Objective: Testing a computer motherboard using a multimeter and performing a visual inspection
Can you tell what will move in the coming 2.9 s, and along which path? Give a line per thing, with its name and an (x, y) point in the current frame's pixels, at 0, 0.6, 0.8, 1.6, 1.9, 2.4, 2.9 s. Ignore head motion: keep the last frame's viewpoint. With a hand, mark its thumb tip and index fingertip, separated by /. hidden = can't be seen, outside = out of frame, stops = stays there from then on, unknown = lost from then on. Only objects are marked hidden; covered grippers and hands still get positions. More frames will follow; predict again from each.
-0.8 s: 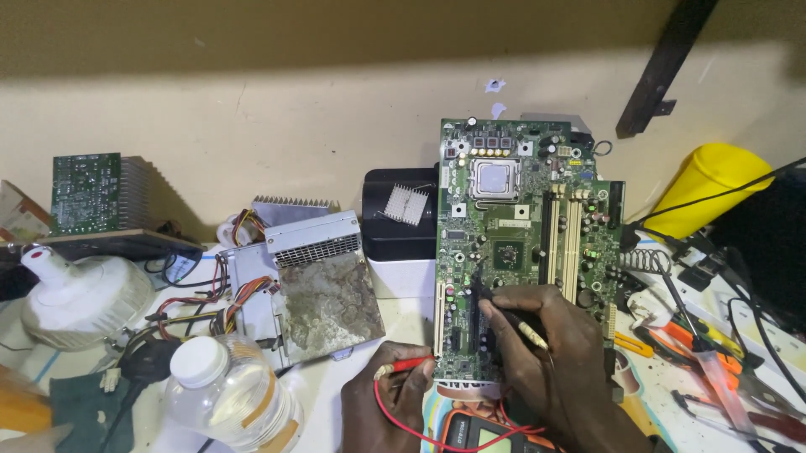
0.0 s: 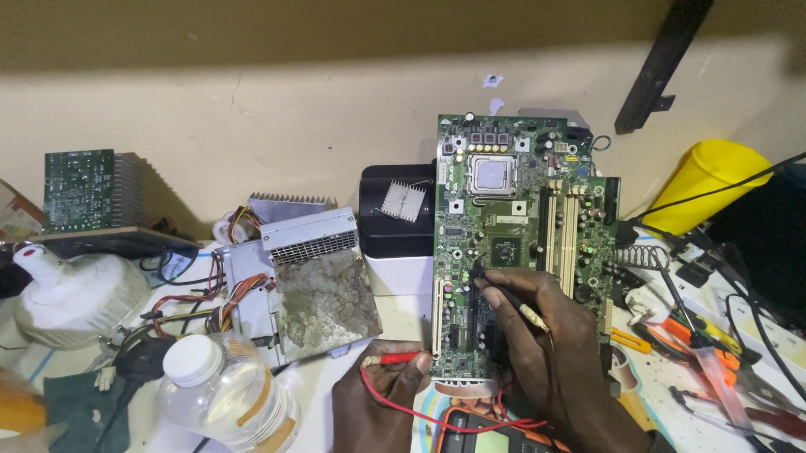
black multimeter probe with taped end: (511, 299) (511, 298) (513, 293) (524, 263) (523, 266) (517, 270) (517, 271)
red multimeter probe: (398, 357) (401, 356) (405, 356) (417, 356) (413, 359) stops
left hand: (421, 355)/(421, 357) (422, 352)/(424, 354) (426, 353)/(428, 353) stops
right hand: (492, 295)/(492, 273) (491, 296)/(489, 272) (493, 290)/(489, 270) (505, 256)/(502, 259) (503, 257)/(500, 263) (495, 264)/(494, 265) (495, 265)/(494, 266)

